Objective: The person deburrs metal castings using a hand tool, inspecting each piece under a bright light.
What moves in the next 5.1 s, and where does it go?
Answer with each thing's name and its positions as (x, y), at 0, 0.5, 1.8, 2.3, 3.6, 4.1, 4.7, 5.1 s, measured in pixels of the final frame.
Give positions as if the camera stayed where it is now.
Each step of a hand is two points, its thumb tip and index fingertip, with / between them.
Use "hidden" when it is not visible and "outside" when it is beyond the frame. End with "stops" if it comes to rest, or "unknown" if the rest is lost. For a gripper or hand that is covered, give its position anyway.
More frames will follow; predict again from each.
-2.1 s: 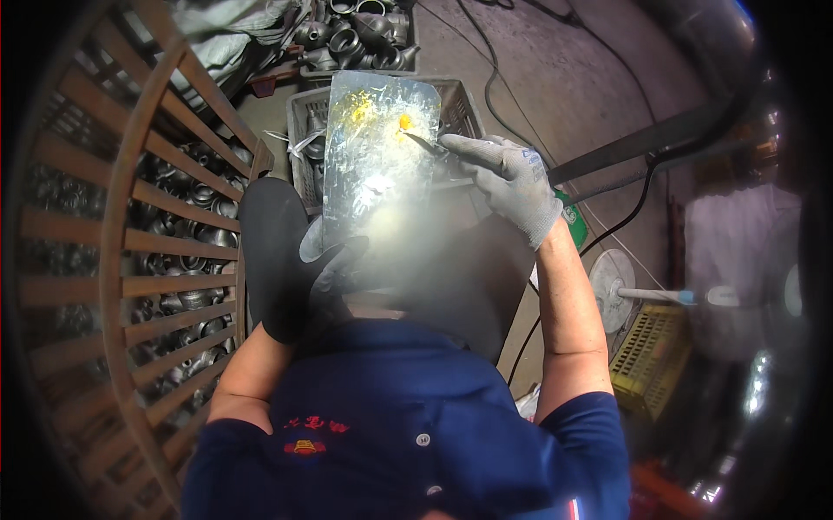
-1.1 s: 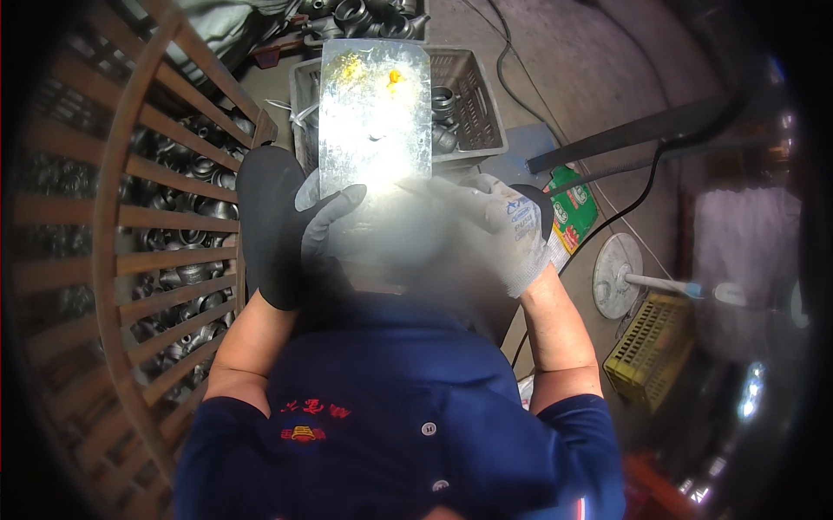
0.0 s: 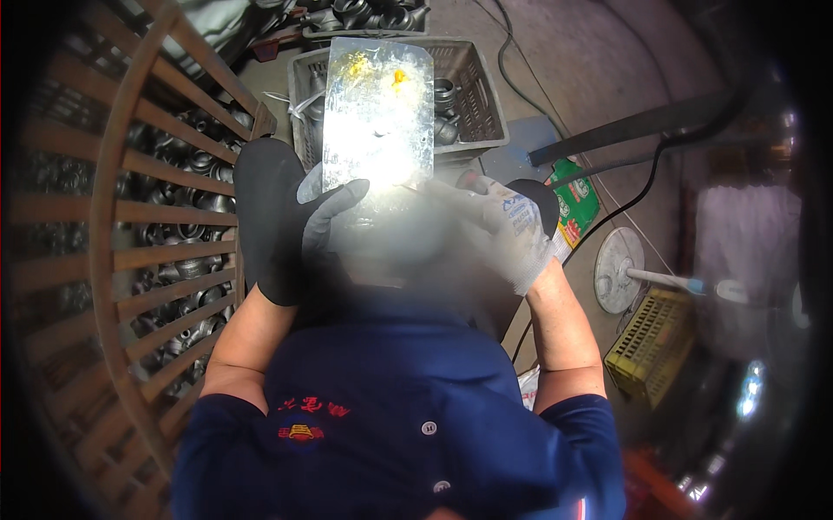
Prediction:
shiny metal plate with yellow putty: (379, 130) (381, 133) (377, 144) (383, 143) (385, 145) (386, 146) (389, 150) (388, 152)
right hand: (467, 211)/(435, 179) (460, 213)/(427, 178) (458, 208)/(431, 183) (459, 216)/(431, 190) (460, 210)/(434, 182) (459, 211)/(435, 180) (462, 212)/(440, 183) (446, 211)/(430, 177)

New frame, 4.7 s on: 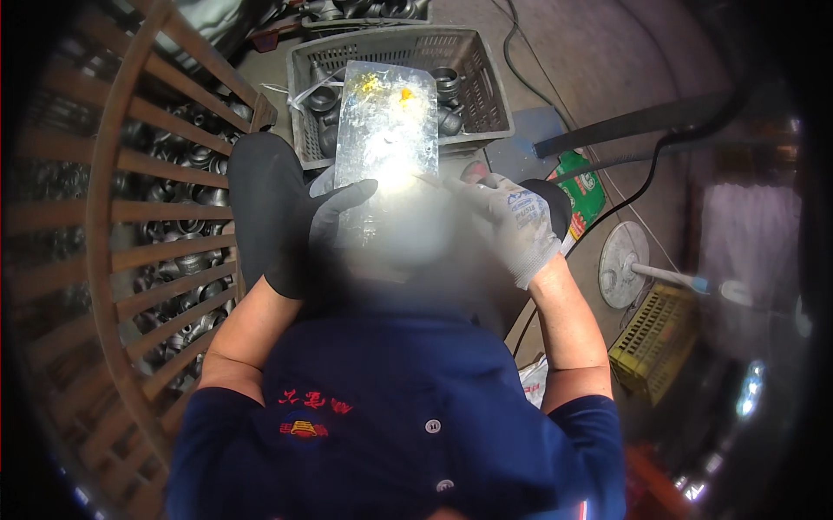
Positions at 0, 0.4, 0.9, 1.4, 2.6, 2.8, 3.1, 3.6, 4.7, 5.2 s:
shiny metal plate with yellow putty: (388, 149) (389, 150) (394, 157) (388, 151) (385, 136) (383, 133) (384, 134) (386, 127) (431, 90) (444, 92)
thin metal scraper blade: (436, 182) (434, 176) (433, 179) (436, 181) (428, 177) (427, 188) (421, 180) (397, 141) (406, 75) (385, 77)
left hand: (371, 190)/(387, 155) (368, 182)/(383, 160) (352, 177)/(360, 155) (369, 181)/(378, 156) (366, 171)/(382, 147) (365, 171)/(380, 143) (363, 174)/(381, 143) (364, 153)/(383, 143) (395, 118)/(399, 116) (399, 66)/(400, 61)
right hand: (464, 211)/(442, 181) (448, 211)/(432, 175) (458, 208)/(441, 183) (460, 215)/(444, 186) (446, 209)/(439, 185) (438, 210)/(428, 186) (441, 212)/(431, 183) (410, 180)/(409, 148) (399, 113)/(394, 96) (377, 114)/(374, 100)

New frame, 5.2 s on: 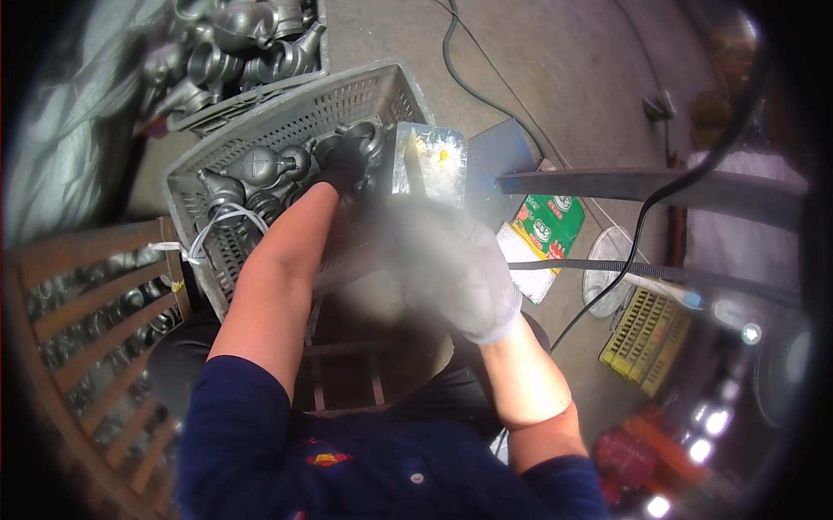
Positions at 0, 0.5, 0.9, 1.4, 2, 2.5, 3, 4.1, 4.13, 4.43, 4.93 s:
thin metal scraper blade: (415, 169) (400, 169) (406, 342) (388, 339) (348, 412) (371, 413) (353, 406) (329, 438) (330, 435) (346, 453) (339, 454)
grey metal casting with spout: (349, 146) (307, 242) (303, 404) (301, 394) (276, 400) (316, 424) (334, 439) (282, 399) (283, 394) (288, 387) (295, 389)
left hand: (365, 153)/(363, 147) (281, 294)/(285, 258) (195, 405)/(214, 347) (247, 366)/(303, 365) (221, 373)/(263, 378) (263, 433)/(280, 378) (330, 450)/(338, 415) (311, 453)/(292, 410) (311, 449)/(292, 405) (310, 440)/(295, 396) (319, 449)/(302, 405)
right hand: (423, 229)/(399, 208) (363, 222)/(357, 188) (349, 375)/(329, 350) (345, 357)/(332, 313) (331, 454)/(317, 406) (352, 449)/(344, 409) (373, 460)/(359, 391) (400, 462)/(350, 451) (399, 460)/(350, 448) (412, 472)/(369, 458) (404, 470)/(360, 466)

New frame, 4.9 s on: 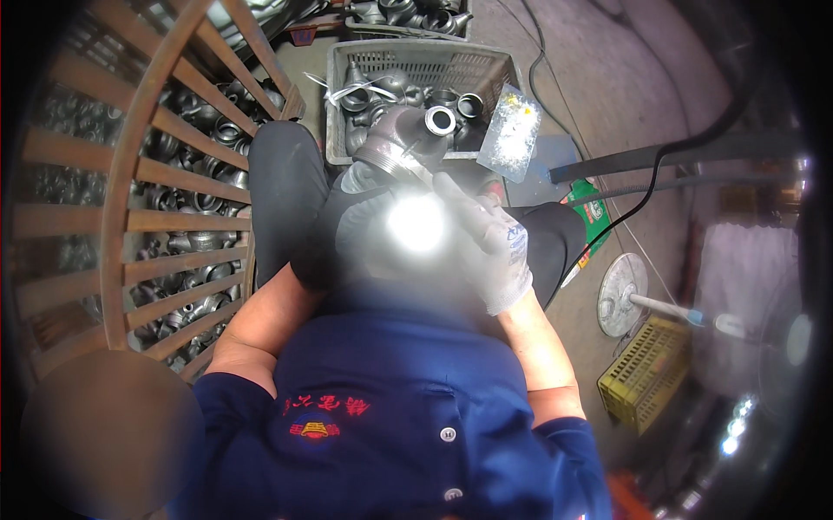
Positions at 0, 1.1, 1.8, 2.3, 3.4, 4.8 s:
thin metal scraper blade: (427, 174) (434, 172) (437, 176) (440, 175) (447, 180) (520, 157)
grey metal casting with spout: (405, 144) (405, 144) (407, 148) (407, 148) (415, 150) (455, 188)
left hand: (389, 202)/(396, 165) (397, 198)/(418, 166) (396, 197)/(399, 165) (394, 197)/(396, 173) (407, 198)/(410, 164) (441, 219)/(428, 145)
right hand: (455, 222)/(444, 176) (468, 221)/(458, 181) (476, 221)/(461, 184) (477, 222)/(463, 184) (490, 216)/(468, 185) (476, 176)/(483, 150)

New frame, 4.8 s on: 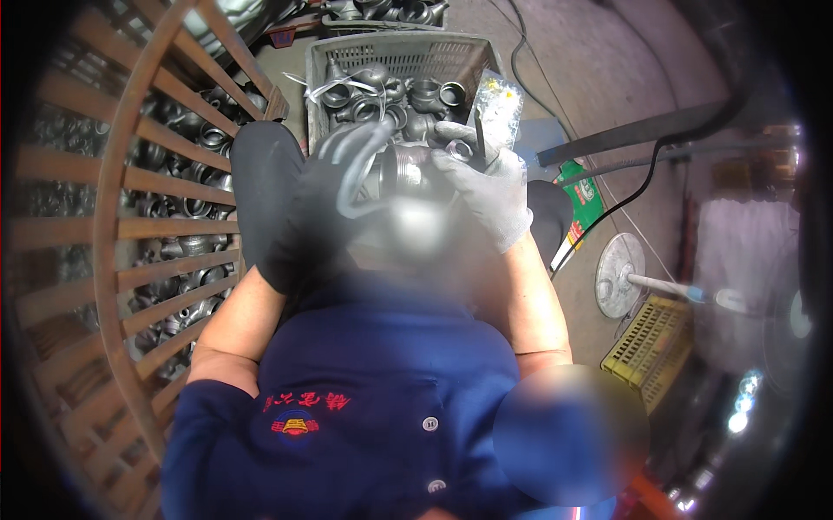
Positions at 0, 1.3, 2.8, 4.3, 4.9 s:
thin metal scraper blade: (479, 138) (499, 136) (409, 180) (425, 193) (447, 186)
grey metal casting with spout: (414, 173) (423, 172) (412, 149) stops
left hand: (400, 204)/(384, 133) (408, 188)/(410, 138) (407, 198)/(413, 173) (398, 196)/(401, 160) (411, 203)/(418, 164)
right hand: (433, 160)/(442, 133) (443, 160)/(449, 140) (443, 212)/(407, 202) (448, 222)/(423, 200) (446, 210)/(425, 176)

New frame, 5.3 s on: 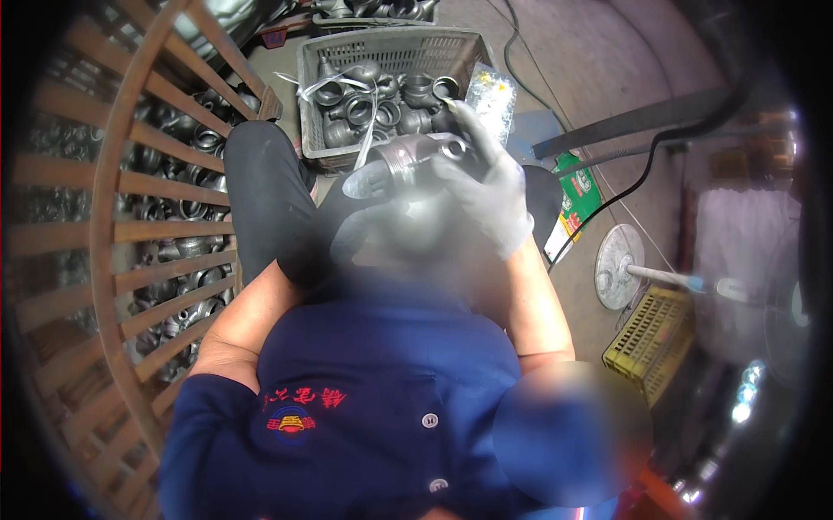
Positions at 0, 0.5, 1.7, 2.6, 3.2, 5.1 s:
thin metal scraper blade: (462, 120) (482, 126) hidden hidden (452, 141) hidden
grey metal casting with spout: (414, 161) (421, 173) (397, 160) (415, 166) (382, 157) hidden
left hand: (405, 206)/(416, 162) (403, 214)/(415, 186) (342, 147)/(350, 125) (392, 184)/(395, 114) (339, 120)/(335, 93) unknown
right hand: (440, 159)/(454, 115) (445, 136)/(444, 120) (452, 148)/(432, 153) (441, 158)/(419, 154) (442, 159)/(417, 174) (400, 173)/(387, 167)

